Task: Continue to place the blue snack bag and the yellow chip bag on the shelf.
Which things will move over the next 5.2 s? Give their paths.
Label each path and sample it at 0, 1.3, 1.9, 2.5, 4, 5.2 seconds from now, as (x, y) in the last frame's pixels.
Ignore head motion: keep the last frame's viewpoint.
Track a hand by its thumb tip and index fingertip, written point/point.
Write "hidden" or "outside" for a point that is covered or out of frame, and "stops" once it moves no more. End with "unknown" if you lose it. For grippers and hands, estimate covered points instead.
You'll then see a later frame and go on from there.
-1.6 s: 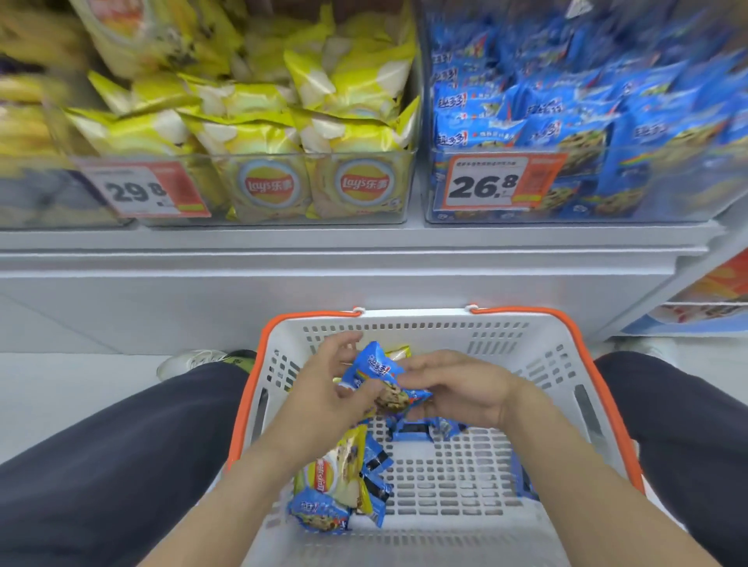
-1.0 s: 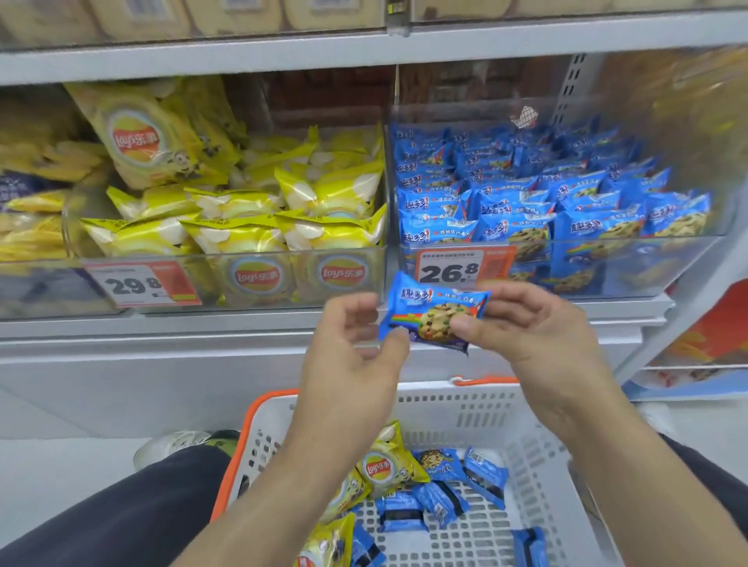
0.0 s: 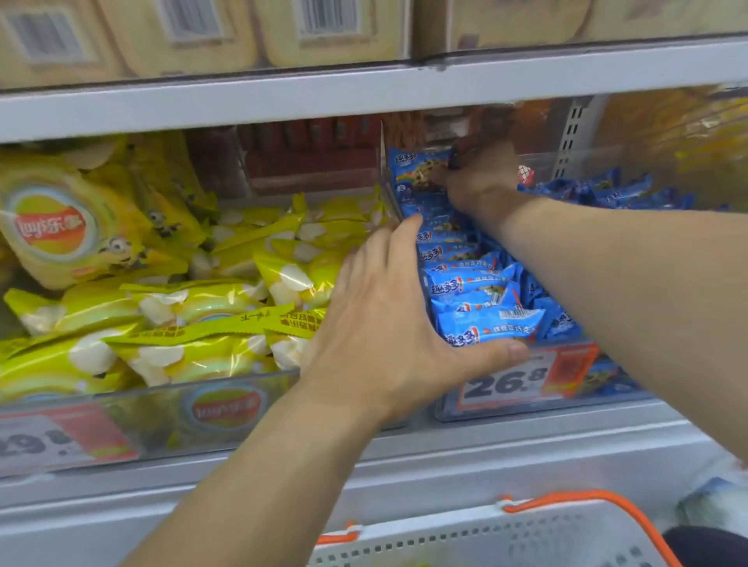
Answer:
blue cookie snack bag: outside outside outside outside (520, 219) (417, 173)
left hand: (525, 356)/(428, 208) (485, 465)/(484, 453) outside outside (498, 360)/(445, 277) (477, 358)/(438, 296)
right hand: (430, 160)/(451, 160) (548, 507)/(552, 496) outside outside (541, 232)/(550, 201) (420, 187)/(433, 159)

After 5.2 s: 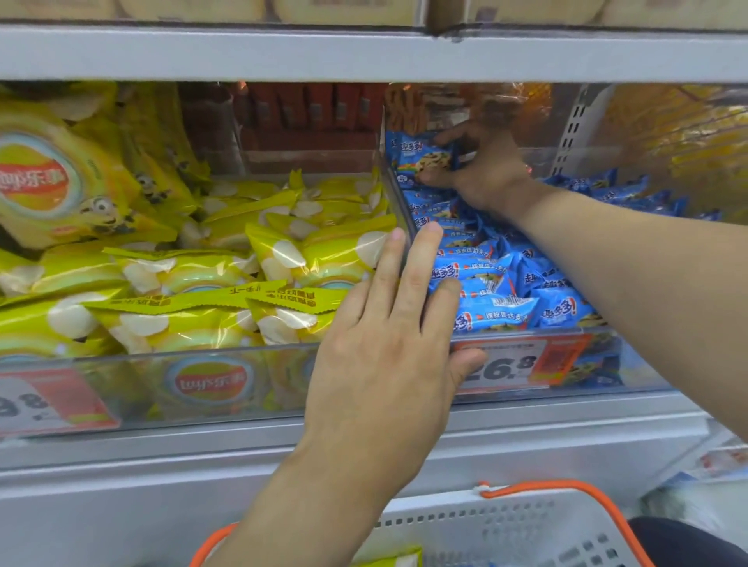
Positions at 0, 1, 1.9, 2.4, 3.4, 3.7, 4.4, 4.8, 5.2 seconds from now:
blue cookie snack bag: (418, 158) (436, 183) stops
blue cookie snack bag: outside outside outside outside outside outside (539, 375) (475, 189) (439, 156)
left hand: (469, 343)/(433, 281) (470, 349)/(436, 291) outside outside outside outside (317, 374)/(311, 340) (422, 325)/(373, 277) (410, 328)/(372, 292)
right hand: (420, 173)/(436, 145) (475, 183)/(486, 184) outside outside outside outside (511, 387)/(562, 324) (481, 199)/(501, 169) (454, 167)/(471, 141)

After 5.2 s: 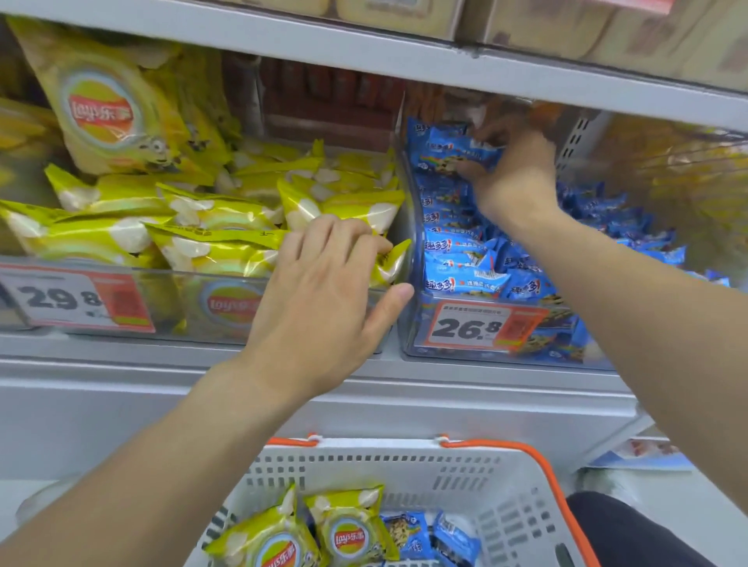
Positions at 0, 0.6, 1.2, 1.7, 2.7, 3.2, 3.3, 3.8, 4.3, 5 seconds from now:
blue cookie snack bag: (406, 534) (406, 534) (406, 534) (406, 534) (401, 534) outside outside (396, 484) (467, 353) (444, 155)
left hand: (405, 282)/(378, 252) (401, 281)/(375, 255) (401, 282)/(379, 251) (403, 324)/(401, 303) outside outside outside (416, 520)/(409, 483) (508, 388)/(461, 338) (466, 306)/(440, 204)
right hand: (461, 158)/(479, 138) (451, 148)/(452, 121) (438, 156)/(456, 116) (497, 215)/(501, 203) outside/(404, 516) outside outside (437, 462)/(413, 426) (513, 399)/(528, 344) (455, 163)/(478, 139)

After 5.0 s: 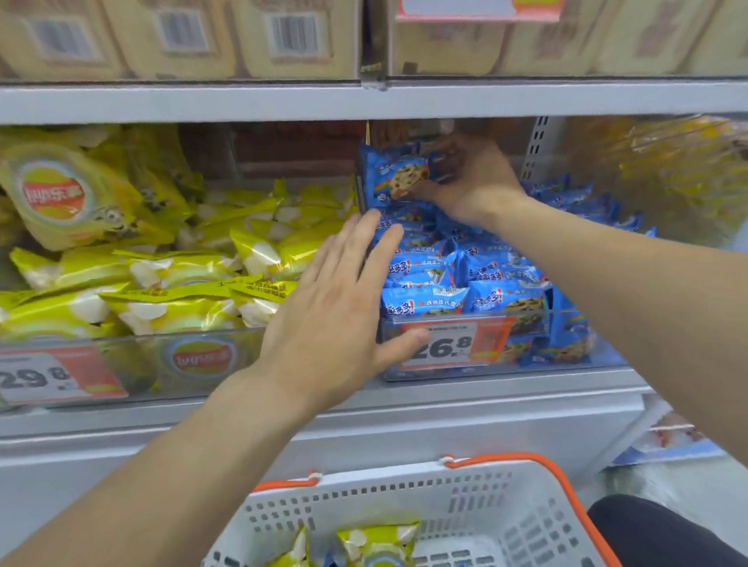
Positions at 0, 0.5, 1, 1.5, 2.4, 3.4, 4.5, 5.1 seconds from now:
blue cookie snack bag: outside outside outside outside outside (390, 521) (400, 178) (396, 180)
left hand: (427, 327)/(390, 228) (425, 332)/(381, 225) (431, 331)/(383, 226) outside outside (393, 492)/(363, 429) (426, 326)/(386, 267) (427, 327)/(391, 289)
right hand: (408, 182)/(427, 156) (407, 186)/(409, 159) (468, 208)/(468, 187) outside outside (419, 499)/(408, 463) (417, 188)/(420, 164) (403, 179)/(411, 150)

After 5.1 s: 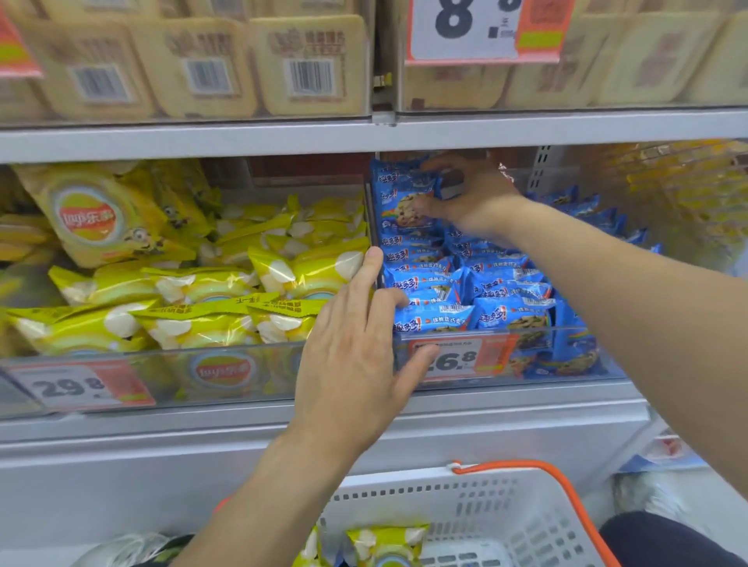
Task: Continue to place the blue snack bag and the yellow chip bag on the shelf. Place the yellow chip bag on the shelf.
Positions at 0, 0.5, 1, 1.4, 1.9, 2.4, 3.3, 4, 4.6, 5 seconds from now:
yellow Lay's chip bag: (310, 552) (310, 552) (310, 552) (310, 552) (310, 552) outside (228, 510) (86, 226) (99, 232) (56, 237)
left hand: (433, 344)/(399, 306) (433, 345)/(401, 310) (423, 347)/(398, 293) (347, 522)/(343, 491) outside outside (177, 537)/(163, 466) (43, 278)/(1, 218) (77, 320)/(18, 244) (31, 314)/outside
right hand: (410, 197)/(419, 168) (418, 194)/(418, 186) (469, 242)/(443, 213) (413, 468)/(393, 460) outside outside/(328, 566) (231, 552)/(258, 475) (60, 254)/(133, 206) (77, 259)/(135, 220) (138, 289)/(155, 251)

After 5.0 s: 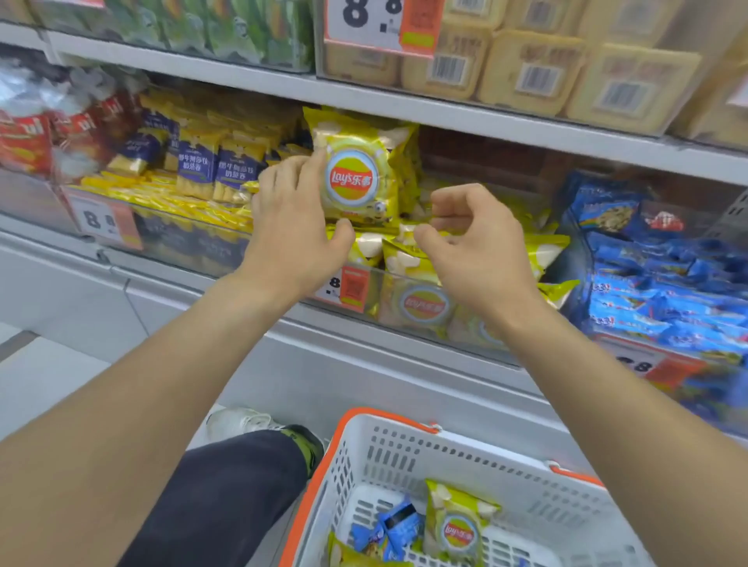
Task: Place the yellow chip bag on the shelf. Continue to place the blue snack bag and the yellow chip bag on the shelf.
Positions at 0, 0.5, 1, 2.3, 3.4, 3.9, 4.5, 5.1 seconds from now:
blue cookie snack bag: (401, 520) (401, 520) (400, 524) (541, 508) (729, 292) (659, 253) (614, 222) (610, 226)
left hand: (346, 219)/(321, 151) (391, 487)/(392, 483) outside (521, 494)/(507, 459) (610, 242)/(621, 221) (606, 218)/(583, 210) (595, 188)/(577, 202) (601, 207)/(577, 202)
right hand: (419, 223)/(433, 199) (459, 492)/(451, 486) (429, 536)/(412, 514) (544, 473)/(515, 510) (716, 307)/outside (662, 265)/(695, 254) (618, 237)/(640, 192) (640, 233)/(641, 189)

